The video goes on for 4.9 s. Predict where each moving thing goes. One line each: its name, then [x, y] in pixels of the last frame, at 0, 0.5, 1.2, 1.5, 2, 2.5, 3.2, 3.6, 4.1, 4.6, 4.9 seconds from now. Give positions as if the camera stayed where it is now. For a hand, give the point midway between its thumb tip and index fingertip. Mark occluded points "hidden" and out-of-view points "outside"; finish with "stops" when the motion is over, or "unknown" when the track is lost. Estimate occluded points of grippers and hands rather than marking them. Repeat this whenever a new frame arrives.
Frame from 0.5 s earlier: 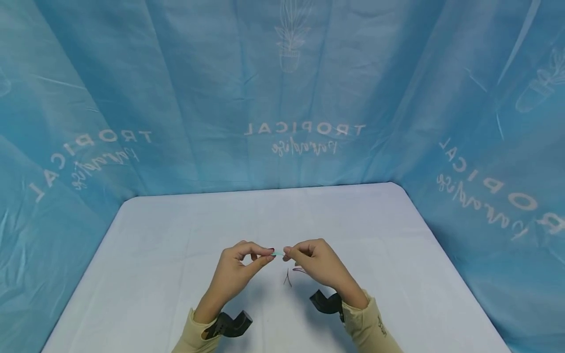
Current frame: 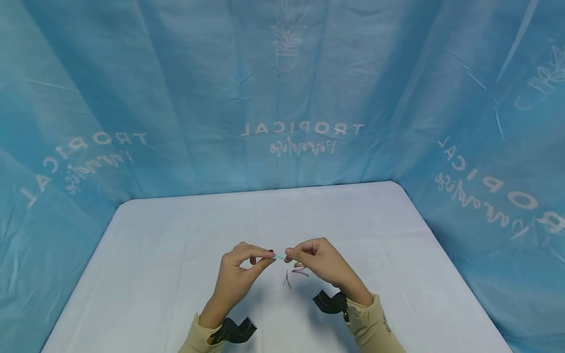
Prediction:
teal snap hair clip: [279, 257] [280, 251] [278, 249] [276, 250] [278, 252] [277, 252] [274, 248] [279, 243] [297, 257] [291, 258] [291, 258]
left hand: [274, 258] [273, 252] [270, 251] [269, 253] [270, 256] [269, 257] [266, 256] [267, 244] [265, 247] stops
right hand: [287, 258] [291, 253] [286, 251] [286, 255] [287, 258] [287, 258] [284, 253] [290, 245] [307, 254] [307, 255] [296, 254]

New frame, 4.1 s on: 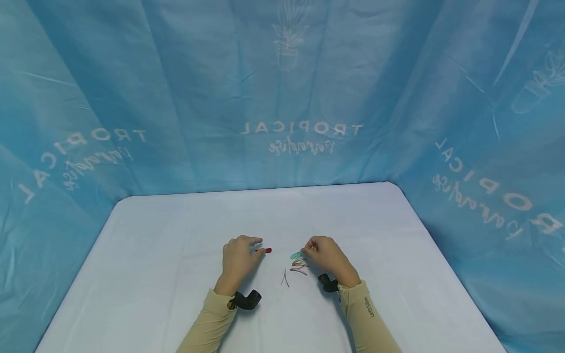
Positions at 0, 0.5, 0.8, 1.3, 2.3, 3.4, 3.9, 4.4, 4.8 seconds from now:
red snap hair clip: [267, 250] [268, 249] [269, 247] [280, 242] [279, 237] [280, 241] [280, 244] stops
left hand: [264, 246] [265, 253] [266, 250] [276, 247] [281, 245] [280, 240] [278, 245] stops
right hand: [305, 253] [306, 254] [295, 252] [284, 244] [289, 244] [289, 248] [289, 246] [291, 248] [290, 251]

